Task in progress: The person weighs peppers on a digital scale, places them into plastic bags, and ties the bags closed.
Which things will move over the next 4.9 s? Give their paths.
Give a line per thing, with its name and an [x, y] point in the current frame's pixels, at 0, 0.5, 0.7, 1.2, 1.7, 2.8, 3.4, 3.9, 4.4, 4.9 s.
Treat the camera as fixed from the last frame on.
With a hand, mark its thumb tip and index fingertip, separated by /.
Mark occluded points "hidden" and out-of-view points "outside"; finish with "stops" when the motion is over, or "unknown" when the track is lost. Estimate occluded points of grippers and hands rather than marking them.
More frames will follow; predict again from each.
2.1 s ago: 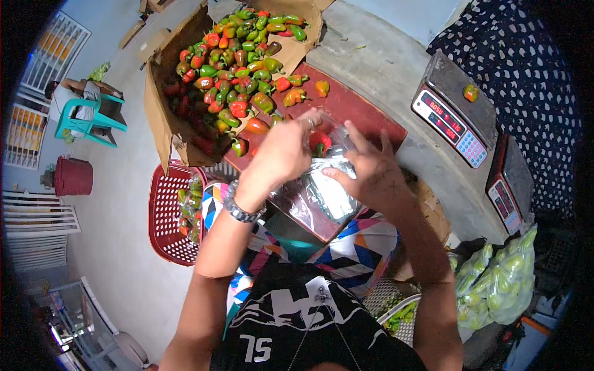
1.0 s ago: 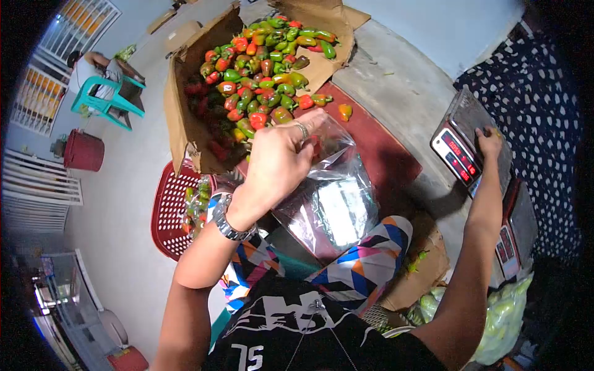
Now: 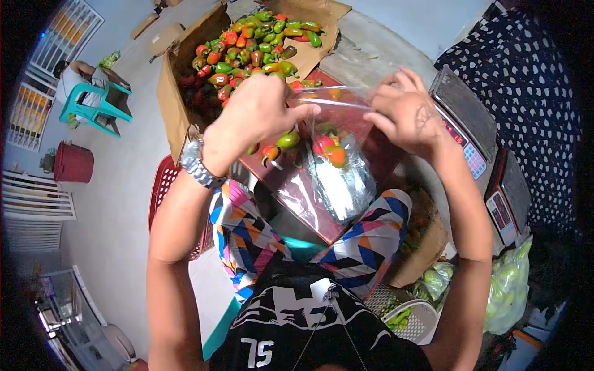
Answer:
clear plastic bag: [332, 130] [334, 143] [339, 147] [325, 181] [329, 192] [328, 216] [293, 228] [340, 136] [302, 201] [414, 202]
orange-green pepper: [336, 155] hidden hidden hidden [324, 192] [323, 210] [289, 219] hidden hidden hidden
left hand: [310, 110]/[280, 106] [355, 109]/[333, 101] [368, 104]/[340, 106] [329, 183]/[338, 152] [348, 180]/[352, 180] [319, 189]/[326, 191] [305, 210]/[301, 216] [341, 165]/[345, 155] [310, 173]/[313, 173] [359, 187]/[364, 185]
right hand: [370, 120]/[377, 110] [349, 108]/[354, 94] [336, 138]/[352, 90] [309, 132]/[300, 120] [327, 91]/[332, 123] [368, 137]/[369, 154] [332, 212]/[336, 207] [329, 185]/[319, 202] [329, 180]/[323, 193] [340, 205]/[327, 219]

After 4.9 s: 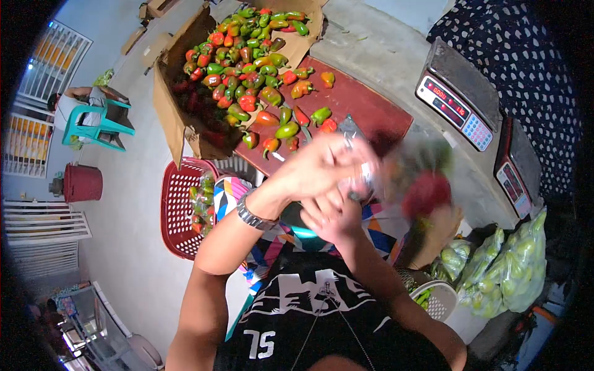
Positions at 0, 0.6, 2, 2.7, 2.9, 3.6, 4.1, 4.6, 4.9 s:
clear plastic bag: [416, 176] [378, 148] [302, 175] [405, 159] [299, 216] [316, 179] stops
orange-green pepper: hidden hidden [316, 161] [310, 191] [309, 200] hidden hidden hidden hidden
left hand: [355, 166]/[360, 163] [353, 153]/[357, 144] [325, 145]/[327, 145] [358, 153]/[360, 154] [327, 178]/[329, 178] [318, 157]/[321, 155] [314, 163]/[318, 157] [314, 166]/[318, 161] [317, 169]/[318, 163]
right hand: [340, 187]/[328, 203] [350, 163]/[344, 172] [344, 149]/[338, 165] [349, 159]/[330, 172] [325, 185]/[321, 185] [329, 157]/[325, 152] [321, 169]/[323, 165] stops

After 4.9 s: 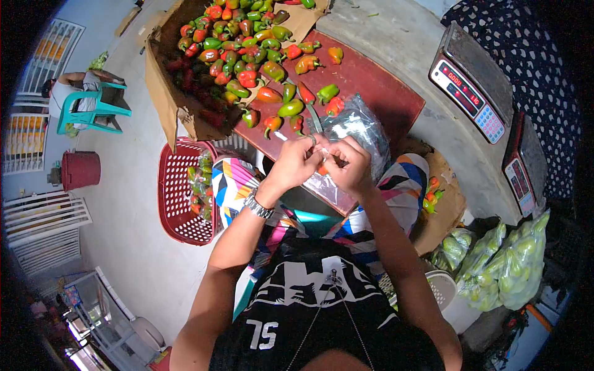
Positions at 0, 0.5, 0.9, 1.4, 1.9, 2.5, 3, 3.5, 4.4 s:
clear plastic bag: [322, 165] [322, 171] [319, 154] [319, 160] [317, 165] [316, 167] [313, 170] [281, 174] [255, 207]
orange-green pepper: hidden hidden hidden hidden hidden hidden hidden [293, 167] [260, 203]
left hand: [325, 153]/[326, 146] [318, 158]/[321, 156] [316, 157]/[319, 157] [318, 162]/[325, 163] [324, 159]/[326, 152] [318, 157]/[320, 149] [321, 163]/[324, 149] [285, 157]/[293, 148] [264, 185]/[274, 185]
right hand: [328, 155]/[333, 153] [328, 159]/[331, 156] [321, 164]/[324, 160] [324, 164]/[329, 161] [323, 160]/[330, 158] [321, 161]/[324, 153] [320, 154]/[321, 149] [281, 150]/[285, 139] [263, 164]/[260, 158]

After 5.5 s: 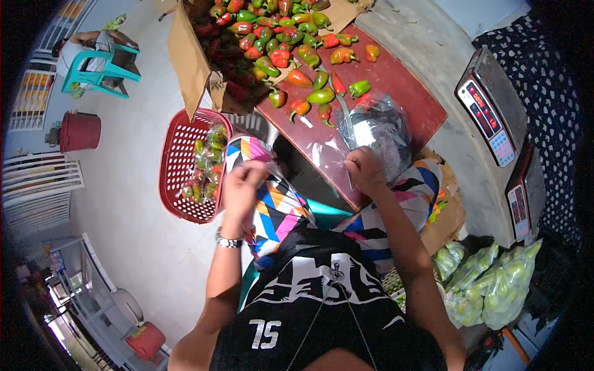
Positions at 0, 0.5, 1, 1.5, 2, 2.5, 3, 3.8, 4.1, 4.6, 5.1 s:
clear plastic bag: [329, 158] [333, 157] [329, 153] [332, 158] [334, 160] [329, 173] [327, 168] [315, 180] [316, 176] [319, 187] [325, 188]
long green pepper: [320, 96] [320, 96] [320, 96] [320, 96] [320, 96] [320, 96] [320, 96] [315, 74] hidden hidden hidden
smooth orange pepper: [299, 79] [299, 79] [299, 79] [299, 79] [299, 79] [299, 79] [299, 79] [299, 79] [296, 74] [508, 93] [506, 94]
left hand: [259, 168]/[262, 167] [325, 167]/[324, 162] [324, 165]/[324, 166] [335, 182]/[323, 181] [337, 189]/[326, 188] [306, 172]/[301, 177] [296, 178]/[310, 161] [296, 182]/[301, 177] [295, 183]/[302, 176] [299, 185]/[307, 178] [301, 183]/[312, 176]
right hand: [348, 163]/[351, 162] [352, 161]/[353, 159] [348, 159]/[355, 154] [337, 171]/[340, 171] [334, 179]/[334, 177] [355, 170]/[357, 174] [347, 173]/[357, 168] [307, 65]/[300, 70] [294, 82]/[305, 70] [499, 89]/[510, 99] [524, 94]/[529, 111]

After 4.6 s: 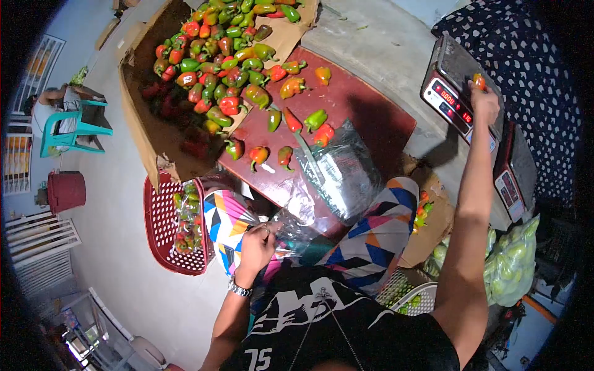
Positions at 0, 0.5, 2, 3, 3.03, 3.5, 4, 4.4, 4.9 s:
bright green pepper: [316, 120] [316, 120] [303, 111] [490, 97] [489, 98] [491, 98] [474, 79] [471, 80] [471, 86]
right hand: [468, 82]/[482, 87] [496, 75]/[504, 91] [288, 124]/[290, 117] [483, 97]/[493, 95] [484, 97]/[494, 94] [483, 92]/[497, 97] [471, 80]/[480, 73] [470, 82]/[479, 73] [467, 166]/[475, 168]

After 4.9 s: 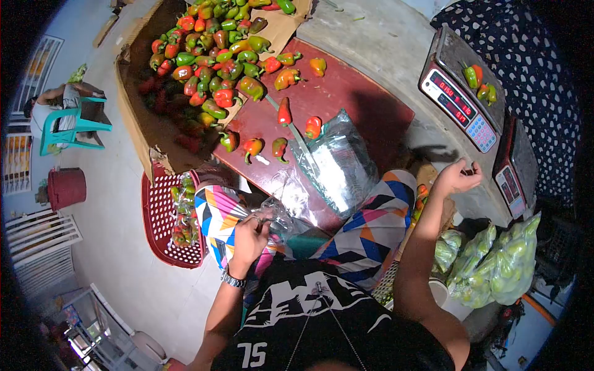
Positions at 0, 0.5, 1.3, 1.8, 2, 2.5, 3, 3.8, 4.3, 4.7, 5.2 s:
clear plastic bag: [280, 220] [284, 218] [284, 220] [285, 217] [286, 217] [285, 217] [281, 217] [285, 218] [289, 215] [285, 171] [300, 160]
long green pepper: [492, 94] [492, 94] [492, 94] [492, 94] [492, 94] [492, 94] [492, 94] [492, 94] [487, 95] [464, 108] [314, 179]
small olive-green pepper: [483, 92] [483, 92] [483, 92] [483, 92] [483, 92] [483, 92] [483, 92] [483, 92] [482, 103] [481, 117] hidden
pointed red pepper: [284, 111] [284, 111] [281, 112] [449, 113] [497, 123] [490, 106] [490, 106] hidden hidden [473, 134] [335, 200]
stubby red-orange pepper: [314, 127] [314, 127] [292, 93] stops
left hand: [266, 224]/[269, 216] [267, 225]/[268, 216] [265, 223]/[267, 216] [262, 223]/[268, 215] [263, 222]/[268, 216] [263, 221]/[267, 217] [265, 223]/[265, 218] [272, 221]/[271, 214] [273, 220]/[269, 221] [269, 190]/[265, 169] [294, 192]/[299, 134]
right hand: [466, 159]/[475, 162] [386, 131]/[390, 123] [275, 118]/[283, 102] [454, 114]/[446, 113] [501, 119]/[496, 116] [492, 116]/[488, 116] [398, 165]/[404, 175] [483, 93]/[497, 78] [478, 93]/[493, 88] [486, 121]/[474, 104] [333, 174]/[309, 160]

